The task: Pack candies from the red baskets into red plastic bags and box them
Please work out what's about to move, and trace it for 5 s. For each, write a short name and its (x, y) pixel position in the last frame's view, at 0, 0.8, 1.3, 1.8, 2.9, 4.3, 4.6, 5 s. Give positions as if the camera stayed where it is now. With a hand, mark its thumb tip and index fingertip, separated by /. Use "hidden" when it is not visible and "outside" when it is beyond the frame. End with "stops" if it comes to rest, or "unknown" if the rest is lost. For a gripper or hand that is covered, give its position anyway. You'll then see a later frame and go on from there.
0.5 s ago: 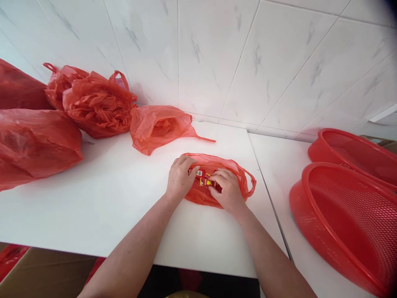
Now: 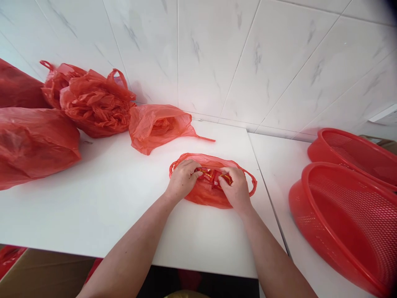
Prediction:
red candy with gold lettering: (207, 174) (209, 178) (214, 179) (212, 180) (214, 181) (208, 178) stops
left hand: (200, 172)/(203, 174) (196, 176)/(199, 178) (203, 177)/(209, 177) (207, 182)/(209, 184) (208, 179)/(208, 185) (204, 172)/(205, 178) (201, 169)/(204, 173) (199, 170)/(202, 168)
right hand: (222, 178)/(219, 172) (212, 181)/(205, 173) (217, 181)/(213, 170) (219, 178)/(218, 172) (219, 177)/(218, 182) (212, 180)/(215, 190) (220, 175)/(222, 185) (217, 186)/(219, 171)

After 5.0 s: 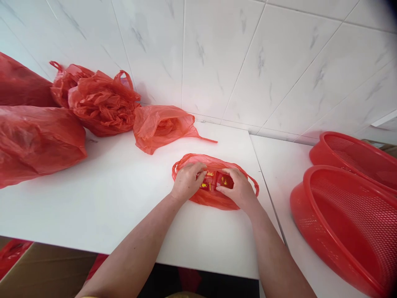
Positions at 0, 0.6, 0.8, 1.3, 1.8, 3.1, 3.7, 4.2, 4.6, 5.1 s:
red and yellow wrapped candy: (205, 185) (205, 185) (205, 187) (219, 183) (225, 179) (216, 178) (217, 179) (216, 184) (216, 184) (214, 179)
left hand: (202, 170)/(205, 168) (195, 177)/(198, 174) (194, 175)/(198, 171) (203, 173)/(209, 169) (212, 178)/(212, 179) (214, 182)/(216, 182) (218, 190)/(214, 187) (214, 182)/(215, 189) (214, 178)/(216, 185) (211, 182)/(213, 180)
right hand: (219, 186)/(221, 172) (221, 184)/(219, 170) (209, 188)/(205, 184) (217, 184)/(215, 183) (220, 180)/(219, 180) (218, 181)/(216, 183) (217, 184)/(220, 188) (218, 184)/(221, 188) (220, 181)/(219, 185) (217, 180)/(216, 182)

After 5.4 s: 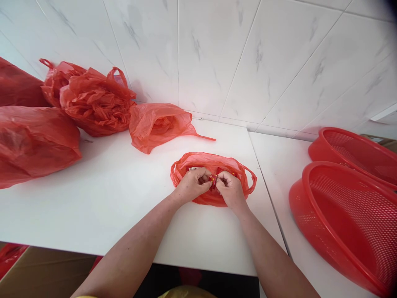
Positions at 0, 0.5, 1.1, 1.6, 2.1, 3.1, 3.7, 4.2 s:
left hand: (209, 183)/(212, 183) (209, 180)/(213, 179) (208, 180)/(211, 184) (210, 180)/(212, 183) (213, 178)/(211, 183) (210, 176)/(211, 181) stops

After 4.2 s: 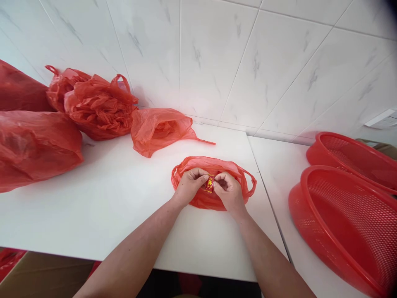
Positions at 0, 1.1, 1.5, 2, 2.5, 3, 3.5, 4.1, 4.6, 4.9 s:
red and yellow wrapped candy: (210, 183) (209, 184) (211, 187) (210, 183) (211, 185) (216, 179) (213, 175) stops
left hand: (210, 176)/(209, 180) (209, 177)/(208, 181) (212, 178)/(209, 184) (209, 176)/(209, 180) (211, 179)/(211, 182) (216, 185)/(214, 189) (211, 180)/(209, 185) (206, 179)/(200, 187) stops

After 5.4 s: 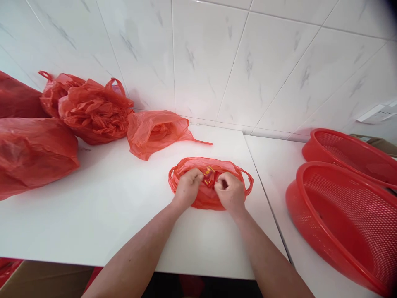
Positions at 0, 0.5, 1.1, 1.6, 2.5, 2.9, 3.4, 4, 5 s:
red and yellow wrapped candy: (208, 175) (214, 179) (213, 182) (213, 180) (209, 178) (213, 178) (213, 178) (212, 178) (215, 177)
left hand: (201, 177)/(199, 184) (209, 182)/(209, 186) (208, 183)/(207, 187) (211, 184)/(206, 185) (206, 178)/(205, 182) (207, 183)/(212, 185) (206, 179)/(208, 180) (208, 182)/(210, 179) (211, 183)/(211, 177)
right hand: (222, 183)/(221, 186) (218, 177)/(214, 177) (217, 177)/(216, 183) (218, 179)/(220, 187) (212, 180)/(212, 183) (213, 179)/(215, 185) (216, 177)/(215, 181) (215, 178)/(214, 181) (220, 175)/(219, 180)

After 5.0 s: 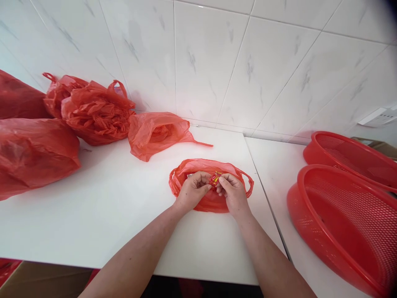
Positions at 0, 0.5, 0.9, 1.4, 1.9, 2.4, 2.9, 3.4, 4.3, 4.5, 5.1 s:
left hand: (211, 185)/(211, 179) (208, 183)/(211, 185) (206, 184)/(212, 188) (205, 183)/(207, 185) (206, 183)/(207, 186) (208, 183)/(206, 186) (208, 180)/(206, 184) (207, 182)/(206, 182) (207, 182)/(208, 184) (206, 182)/(210, 184) (205, 183)/(210, 187)
right hand: (220, 177)/(220, 182) (214, 184)/(214, 182) (212, 184)/(214, 177) (212, 184)/(210, 182) (212, 185)/(213, 192) (215, 187)/(217, 193) (217, 178)/(214, 181) (213, 182)/(215, 186) (217, 181)/(216, 176) (217, 181)/(218, 180) (217, 180)/(219, 183)

